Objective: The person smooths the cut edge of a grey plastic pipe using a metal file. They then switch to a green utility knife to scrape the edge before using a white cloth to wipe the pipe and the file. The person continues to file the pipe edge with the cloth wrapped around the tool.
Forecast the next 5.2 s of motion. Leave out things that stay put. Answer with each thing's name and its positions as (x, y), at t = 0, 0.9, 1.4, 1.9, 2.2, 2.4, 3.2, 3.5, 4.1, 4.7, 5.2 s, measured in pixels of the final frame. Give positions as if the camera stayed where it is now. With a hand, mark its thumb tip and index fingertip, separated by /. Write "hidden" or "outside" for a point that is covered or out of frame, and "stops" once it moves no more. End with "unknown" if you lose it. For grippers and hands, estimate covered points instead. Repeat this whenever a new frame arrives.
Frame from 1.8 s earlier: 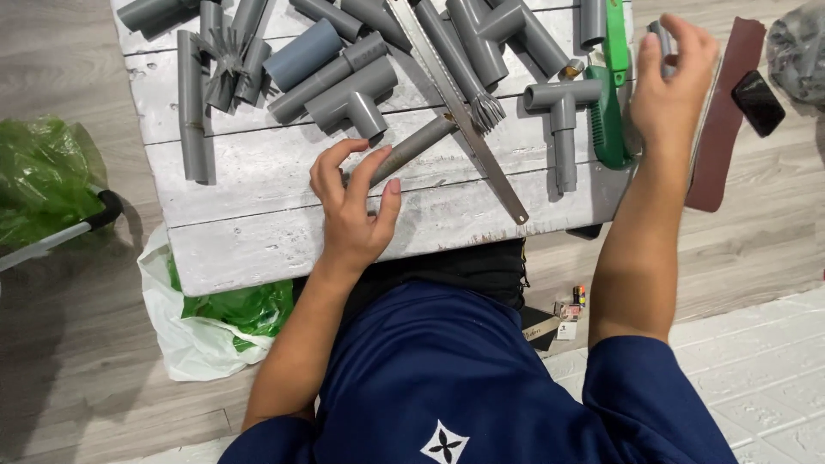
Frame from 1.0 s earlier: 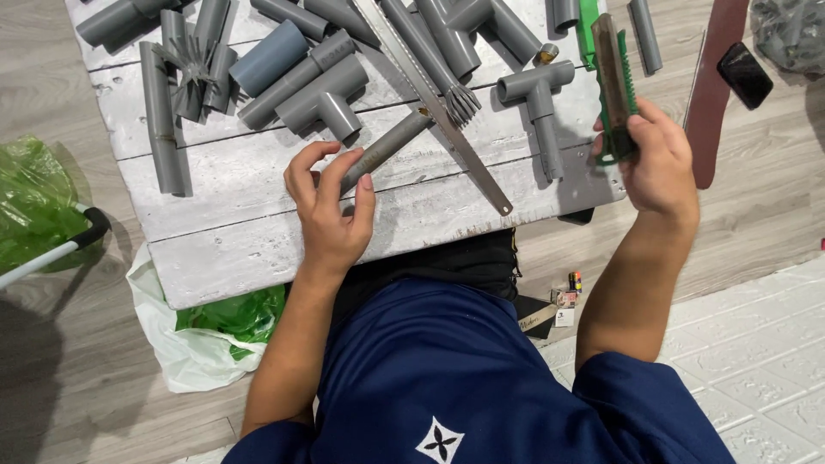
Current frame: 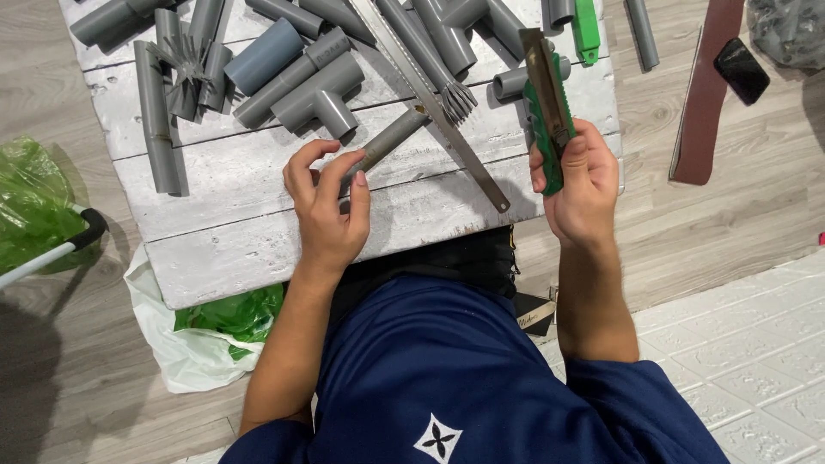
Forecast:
grey pipe with brown-stained tip: (382, 146) (388, 155) (389, 150) (391, 149) (392, 146) (394, 146) (393, 146) (394, 144) (390, 145) (379, 156) (376, 162)
dark green utility knife: (548, 116) (477, 173) (458, 162) (464, 167) (466, 168) (460, 163) (602, 109) (604, 121) (631, 124) stops
reddish-brown sandpaper strip: (706, 86) (706, 86) (706, 86) (706, 86) (706, 86) (706, 86) (706, 86) (706, 86) (706, 86) (716, 100) (725, 82)
left hand: (361, 171)/(367, 152) (377, 171)/(385, 148) (398, 156)/(382, 165) (394, 153)/(381, 148) (396, 153)/(380, 147) (400, 156)/(385, 149) (394, 156)/(380, 140) (392, 155)/(380, 140) (394, 156)/(381, 142) (379, 163)/(369, 148) (376, 169)/(366, 155)
right hand: (585, 134)/(549, 125) (469, 190)/(475, 158) (452, 174)/(463, 158) (458, 183)/(471, 167) (461, 186)/(474, 170) (456, 178)/(466, 164) (594, 124)/(613, 103) (635, 125)/(643, 98) (772, 140)/(775, 144) (714, 166)/(701, 184) (733, 151)/(742, 147)

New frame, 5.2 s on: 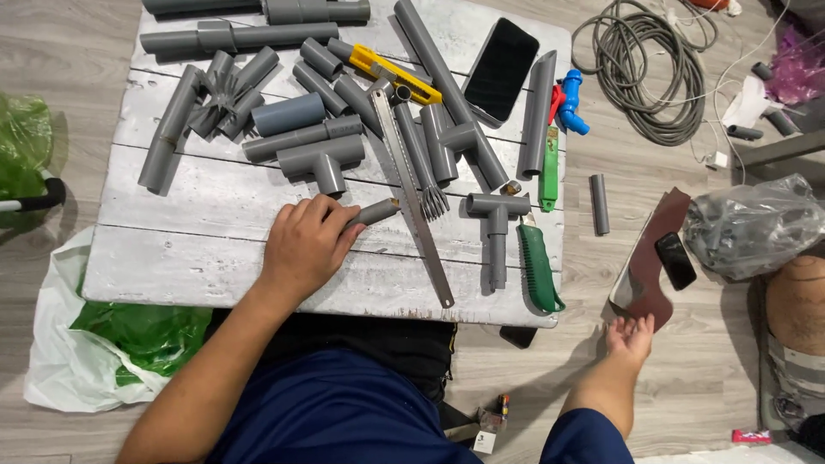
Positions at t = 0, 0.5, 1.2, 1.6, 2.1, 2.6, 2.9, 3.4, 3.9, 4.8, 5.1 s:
grey pipe with brown-stained tip: (361, 218) (378, 206) (397, 211) (401, 212) (397, 211) (402, 206) (404, 204) (401, 207) (406, 208) (406, 212) (403, 214)
reddish-brown sandpaper strip: (647, 258) (658, 275) (679, 302) (632, 297) (646, 306) stops
small black phone: (675, 260) (681, 265) (679, 276) (669, 278) (684, 281) stops
grey T-fitting with pipe stem: (498, 226) (498, 226) (498, 226) (498, 226) (498, 226) (533, 213) (542, 209) (544, 212) (552, 214) (560, 223) (560, 221)
left hand: (358, 224)/(354, 210) (374, 214)/(368, 195) (386, 216)/(384, 200) (387, 223)/(384, 203) (392, 220)/(391, 204) (398, 215)/(395, 199) (400, 212)/(398, 194) (399, 216)/(399, 195) (401, 217)/(401, 199) (400, 225)/(401, 208) (398, 225)/(399, 209)
right hand: (649, 315)/(655, 314) (680, 334)/(679, 332) (744, 339)/(759, 329) (633, 354)/(664, 384) (488, 269)/(490, 265) (531, 246)/(537, 243) (534, 239)/(540, 236) (538, 241)/(544, 237) (546, 240)/(548, 234) (564, 282)/(532, 261) (562, 281)/(529, 260)

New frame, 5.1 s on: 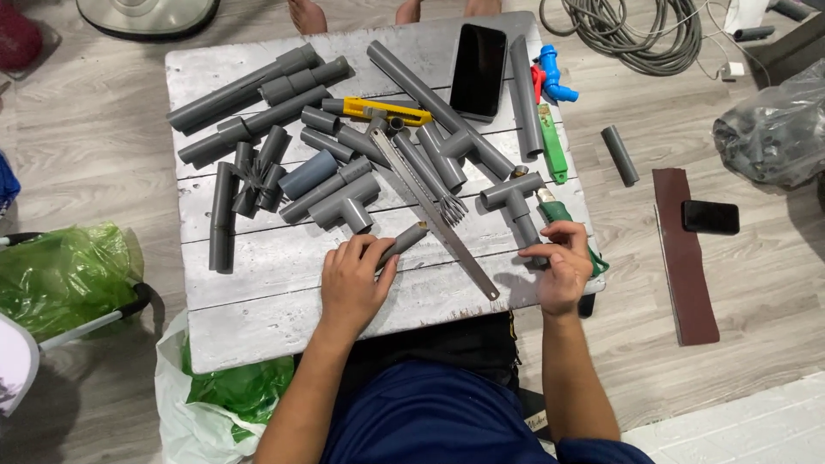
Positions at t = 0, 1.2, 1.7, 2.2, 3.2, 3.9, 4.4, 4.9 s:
grey pipe with brown-stained tip: (394, 247) (396, 266) (390, 268) (397, 258) stops
white cloth: outside outside (540, 194) (545, 241) (467, 287) (469, 285) (465, 318) (449, 321)
left hand: (396, 258)/(393, 244) (371, 279)/(366, 261) (367, 274)/(365, 262) (483, 281)/(491, 263) (461, 298)/(441, 282) (462, 330)/(440, 303) (484, 381)/(463, 310) (433, 330)/(441, 315)
right hand: (550, 259)/(518, 251) (626, 262)/(592, 223) (525, 223)/(543, 201) (530, 300)/(565, 254) (473, 326)/(488, 271) (500, 284)/(507, 276) (464, 313)/(464, 296) (485, 300)/(483, 271)

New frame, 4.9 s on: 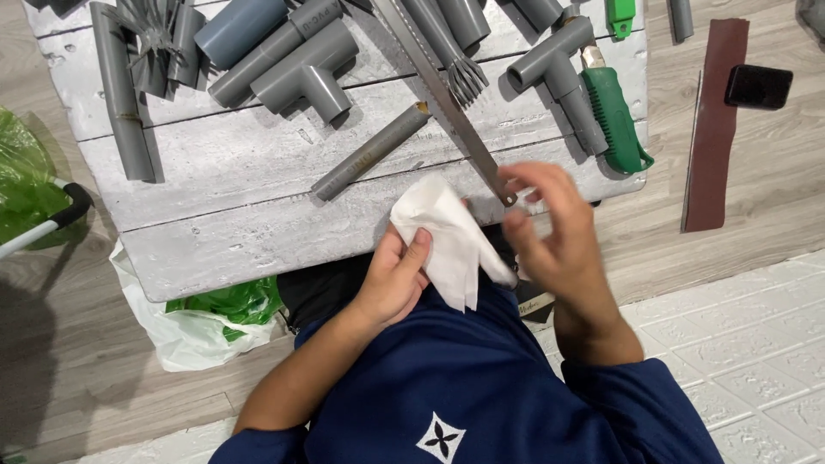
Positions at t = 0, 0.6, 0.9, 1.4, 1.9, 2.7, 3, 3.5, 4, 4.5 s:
long flat metal file blade: (434, 84) (437, 90) (431, 83) (506, 111) (542, 124) (472, 85) (476, 79) (469, 79) (423, 89) (449, 90)
white cloth: (447, 240) (450, 235) (452, 232) (449, 220) (457, 260) (465, 180) (465, 181) (486, 182) (471, 182) (456, 199)
left hand: (423, 233)/(433, 208) (408, 227)/(426, 215) (418, 232)/(429, 210) (431, 243)/(434, 212) (420, 207)/(428, 184) (436, 138)/(437, 134) (432, 151)/(439, 144) (471, 204)/(460, 150) (465, 194)/(461, 144) (436, 177)/(450, 177)
right hand: (501, 213)/(499, 164) (469, 164)/(490, 125) (479, 167)/(483, 143) (544, 196)/(551, 183) (550, 260)/(567, 242) (498, 232)/(512, 222) (494, 203)/(506, 194) (487, 199)/(501, 185) (477, 204)/(486, 198) (484, 203)/(486, 194)

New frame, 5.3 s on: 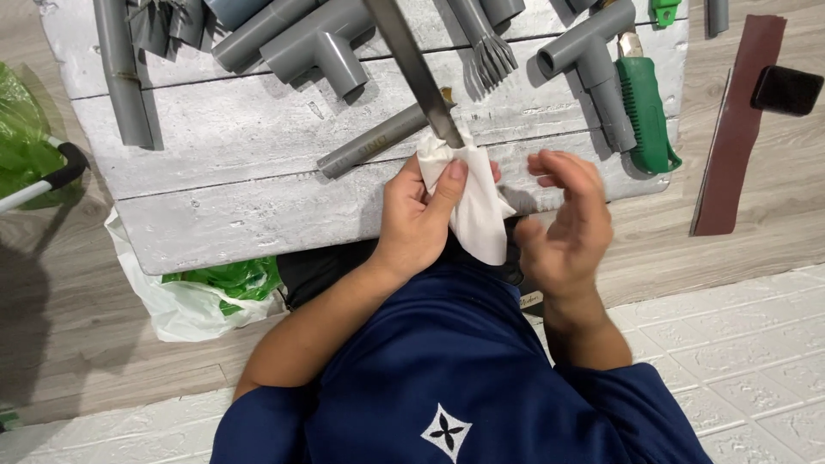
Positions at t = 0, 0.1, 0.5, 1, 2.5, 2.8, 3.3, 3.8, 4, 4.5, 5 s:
grey pipe with brown-stained tip: (384, 134) (384, 134) (384, 134) (384, 134) (384, 134) (402, 123) (418, 134) (425, 128) stops
long flat metal file blade: (423, 85) (425, 85) (423, 80) (427, 82) (520, 107) (480, 119) (459, 80) (464, 90) (481, 79) (468, 83) (462, 79)
white cloth: (470, 193) (473, 193) (464, 186) (467, 214) (521, 201) (543, 194) (525, 143) (525, 145) (533, 142) (524, 143) (514, 136)
left hand: (470, 162)/(482, 164) (460, 164)/(472, 161) (454, 163)/(467, 147) (479, 182)/(515, 167) (441, 192)/(445, 145) (416, 139)/(412, 101) (430, 139)/(425, 123) (430, 138)/(428, 122) (429, 138)/(428, 123) (429, 135)/(429, 122) (426, 129)/(427, 126)
right hand: (514, 219)/(542, 149) (461, 247)/(526, 150) (464, 212)/(490, 213) (494, 231)/(488, 216) (540, 200)/(507, 236) (523, 202)/(532, 203) (519, 147)/(546, 164) (519, 154)/(544, 165) (525, 149)/(548, 163) (519, 151)/(541, 166) (511, 144)/(532, 159)

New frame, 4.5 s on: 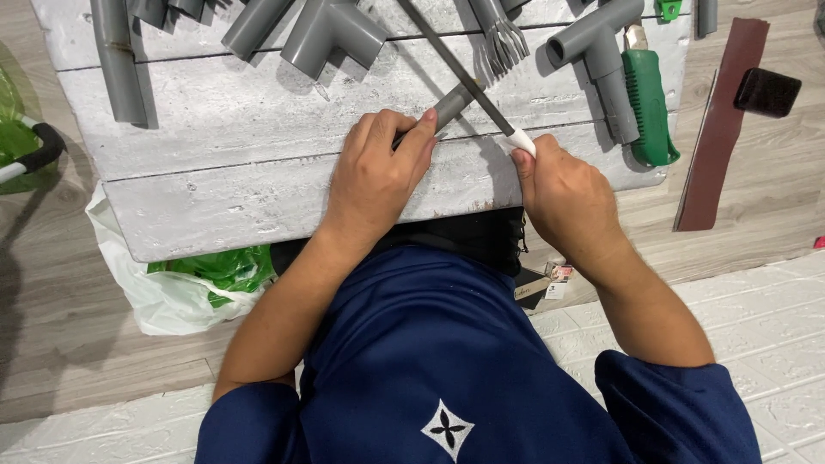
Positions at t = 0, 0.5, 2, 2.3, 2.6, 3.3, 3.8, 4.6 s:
long flat metal file blade: (465, 80) (460, 76) (469, 109) (454, 86) (454, 83) (465, 87) stops
white cloth: (521, 142) (512, 135) (522, 177) (503, 155) (503, 152) (512, 159) (503, 170) (496, 175)
left hand: (428, 132)/(429, 118) (426, 125)/(427, 122) (441, 125)/(435, 111) stops
right hand: (516, 150)/(536, 165) (510, 142)/(528, 158) (520, 185)/(534, 200) (500, 165)/(516, 182) (501, 168)/(517, 185) (505, 166)/(521, 177) (504, 184)/(514, 191) (490, 189)/(502, 192)

